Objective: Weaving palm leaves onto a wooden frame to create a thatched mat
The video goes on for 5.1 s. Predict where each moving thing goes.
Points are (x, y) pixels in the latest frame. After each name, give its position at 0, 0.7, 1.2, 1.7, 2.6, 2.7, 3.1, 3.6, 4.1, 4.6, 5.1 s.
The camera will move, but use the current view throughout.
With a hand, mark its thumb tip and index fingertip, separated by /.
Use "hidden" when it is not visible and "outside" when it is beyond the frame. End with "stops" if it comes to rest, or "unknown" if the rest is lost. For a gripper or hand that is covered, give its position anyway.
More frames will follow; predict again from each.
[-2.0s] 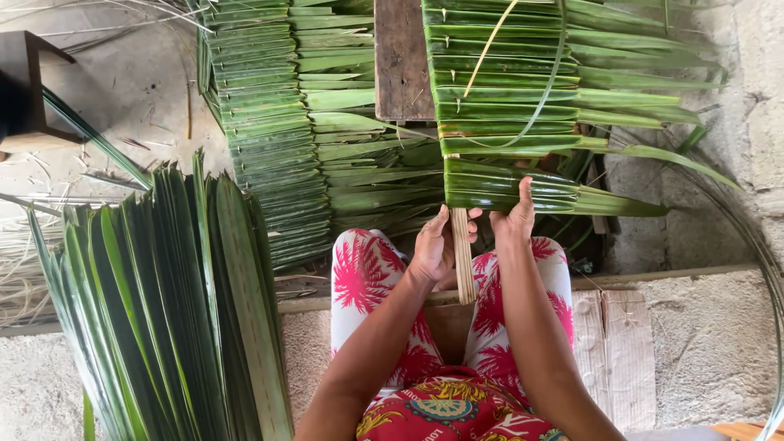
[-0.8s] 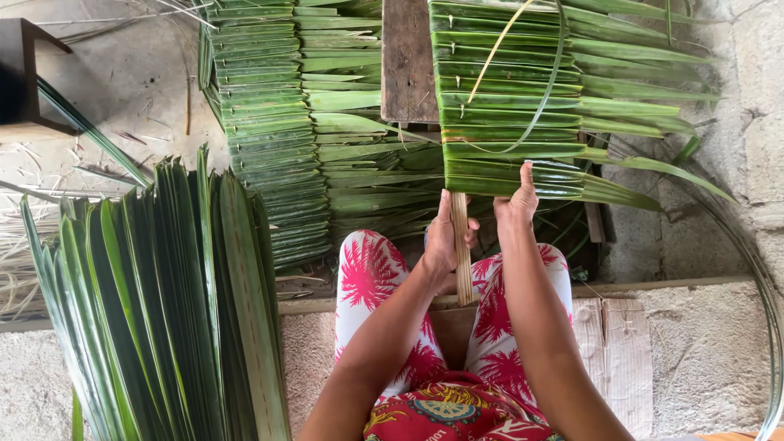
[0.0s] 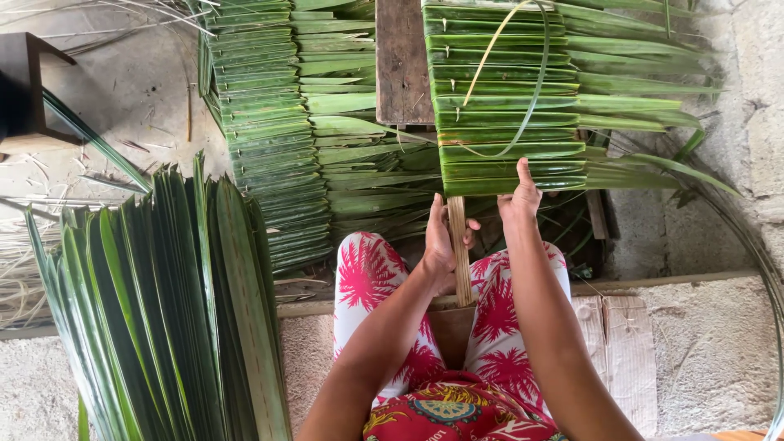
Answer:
palm thatch panel on a wooden slat: (507, 88) (509, 87) (510, 90) (516, 90) (509, 78) (508, 74) (524, 72) (533, 67) (524, 66) (525, 70) (530, 61)
thin stitching strip: (543, 69) (543, 69) (543, 69) (543, 69) (543, 69) (543, 69) (543, 69) (543, 69) (522, 51) (490, 108) (480, 126)
left hand: (436, 194)/(460, 203) (436, 193)/(462, 201) (441, 198)/(460, 206) (444, 198)/(463, 214) (436, 146)/(427, 153) (441, 142)/(431, 146) (466, 135)/(451, 139) (451, 107)/(451, 98) (479, 68)/(472, 71) (465, 123)/(463, 122) (474, 132)/(475, 132)
right hand: (523, 163)/(528, 176) (527, 164)/(531, 180) (527, 166)/(526, 184) (530, 160)/(530, 181) (512, 153)/(502, 172) (514, 148)/(503, 171) (479, 154)/(470, 167) (485, 152)/(478, 171) (480, 152)/(477, 178) (480, 151)/(473, 170) (484, 150)/(477, 171)

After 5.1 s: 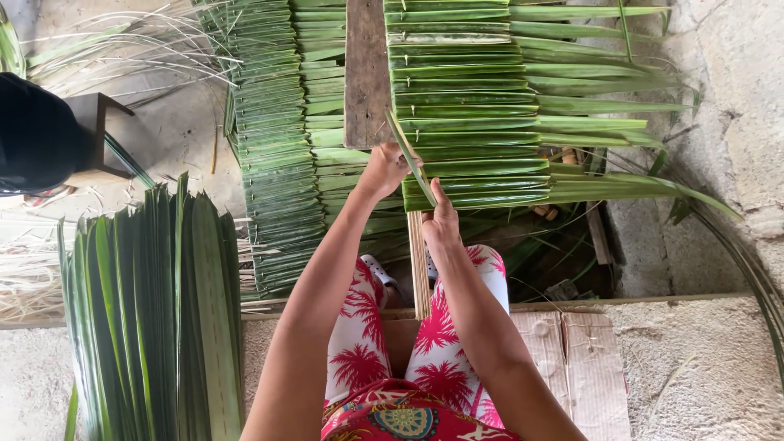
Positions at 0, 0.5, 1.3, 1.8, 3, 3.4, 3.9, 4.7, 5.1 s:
thin stitching strip: (410, 156) (432, 173) (446, 188) (440, 183) (440, 176) (444, 180) (454, 177) (453, 179) (439, 190)
left hand: (421, 162)/(422, 162) (424, 166)/(425, 168) (432, 163)/(424, 166) (409, 201)/(412, 196) (413, 204)/(414, 201) (427, 216)/(425, 202) (430, 217)/(423, 203) (433, 204)/(432, 208) (431, 196)/(427, 189)
right hand: (433, 177)/(438, 198) (435, 186)/(439, 198) (434, 183)/(438, 187) (438, 183)/(438, 197) (432, 172)/(440, 187) (431, 171)/(441, 191) (432, 173)/(445, 194) (430, 174)/(439, 185) (447, 200)/(452, 207)

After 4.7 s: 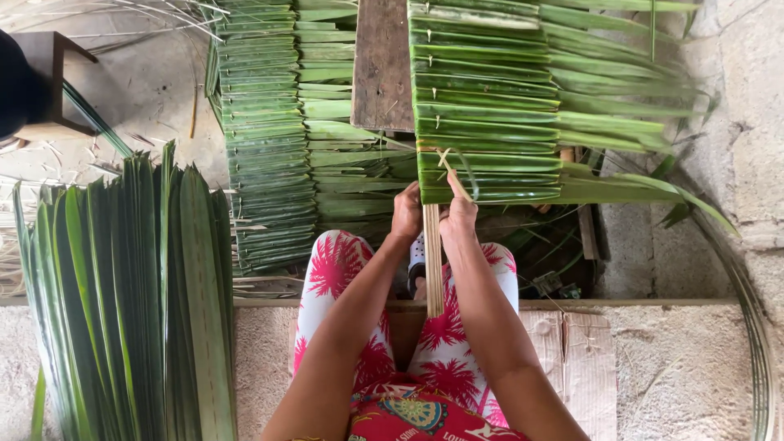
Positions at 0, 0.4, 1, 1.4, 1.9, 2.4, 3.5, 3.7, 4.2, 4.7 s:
thin stitching strip: (463, 169) (447, 180) (430, 177) (453, 126) (444, 129) (436, 127) (436, 128) (451, 140) (463, 177) (421, 182)
left hand: (440, 194)/(438, 197) (437, 185)/(433, 177) (431, 161)/(444, 160) outside/(423, 23) (450, 113)/(446, 126) (439, 140)/(432, 133) (428, 182)/(431, 189) (433, 212)/(436, 218) (443, 245)/(447, 253) (434, 257)/(436, 239)
right hand: (440, 162)/(447, 174) (446, 187)/(449, 194) (438, 167)/(449, 193) (440, 167)/(449, 189) (439, 163)/(449, 189) (438, 162)/(446, 187) (442, 156)/(405, 171) (439, 166)/(404, 175) (440, 170)/(405, 182) (448, 177)/(410, 189)

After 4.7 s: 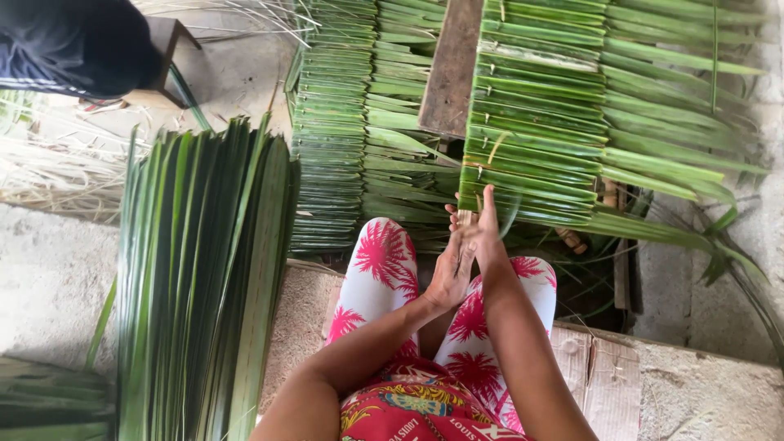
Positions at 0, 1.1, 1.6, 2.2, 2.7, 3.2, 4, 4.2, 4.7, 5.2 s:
palm thatch panel on a wooden slat: (541, 108) (519, 105) stops
long green palm leaves: hidden hidden hidden hidden hidden (260, 240) (295, 258) (295, 255) (294, 174) (387, 94)
left hand: (474, 242)/(478, 229) (451, 243)/(451, 249) (450, 235)/(450, 240) (317, 247)/(317, 240) (282, 269)/(274, 269) (244, 260)/(244, 259) (322, 276)/(297, 266) (308, 272)/(300, 272) (298, 158)/(299, 151) (431, 125)/(438, 83)
right hand: (493, 186)/(455, 192) (468, 230)/(451, 251) (490, 215)/(470, 227) (489, 223)/(489, 230) (495, 229)/(496, 229) (496, 233)/(498, 225) (480, 233)/(482, 226) (481, 235)/(484, 227) (488, 241)/(492, 234) (495, 235)/(503, 227)

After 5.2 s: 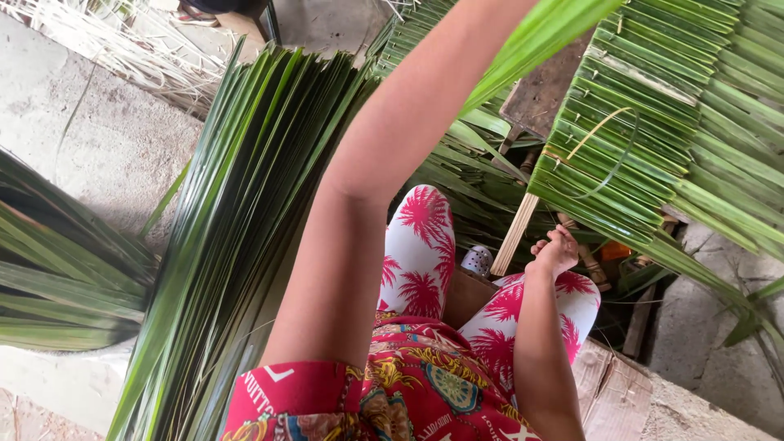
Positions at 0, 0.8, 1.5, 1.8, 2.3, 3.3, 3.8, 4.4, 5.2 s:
long green palm leaves: (527, 43) (529, 210) (523, 180) (490, 143) (303, 263) (304, 249) (310, 238) (326, 241) (325, 240)
left hand: (559, 84)/(580, 45) (519, 206)/(536, 192) (535, 211)/(545, 203) (546, 193)/(552, 195) (365, 257)/(377, 250) (327, 232)/(316, 228) (312, 224)/(316, 218) (328, 227)/(335, 218) (318, 223)/(312, 208)
right hand: (548, 233)/(558, 228) (526, 237)/(542, 229) (572, 234)/(561, 223) (558, 229)/(553, 213) (526, 224)/(527, 212) (521, 219)/(518, 211) (506, 215)/(499, 203) (346, 202)/(340, 185) (364, 208)/(366, 200)

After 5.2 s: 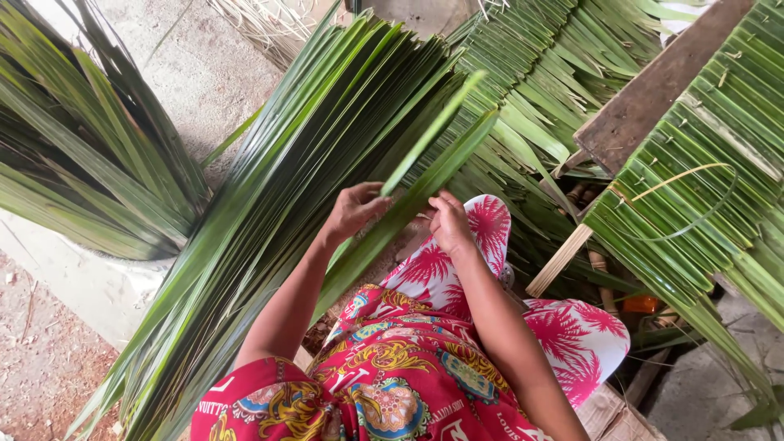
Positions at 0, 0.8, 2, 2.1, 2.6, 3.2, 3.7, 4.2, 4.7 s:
dark green palm leaf: hidden hidden (280, 113) (277, 115) (254, 168) hidden hidden hidden hidden
bright green palm leaf: hidden hidden hidden hidden hidden (278, 138) (281, 130) (285, 111) (289, 127)
left hand: (392, 203)/(386, 186) (407, 215)/(391, 187) (272, 118)/(275, 117) (266, 111)/(270, 111) (292, 123)/(295, 126) (313, 134)/(308, 136) (314, 134)/(310, 135) (285, 94)/(286, 97) (320, 121)/(318, 121)
right hand: (434, 200)/(437, 192) (424, 205)/(430, 189) (429, 197)/(435, 205) (429, 196)/(435, 205) (430, 197)/(431, 203) (430, 197)/(430, 202) (431, 197)/(430, 201) (429, 199)/(429, 199) (429, 199)/(418, 185)

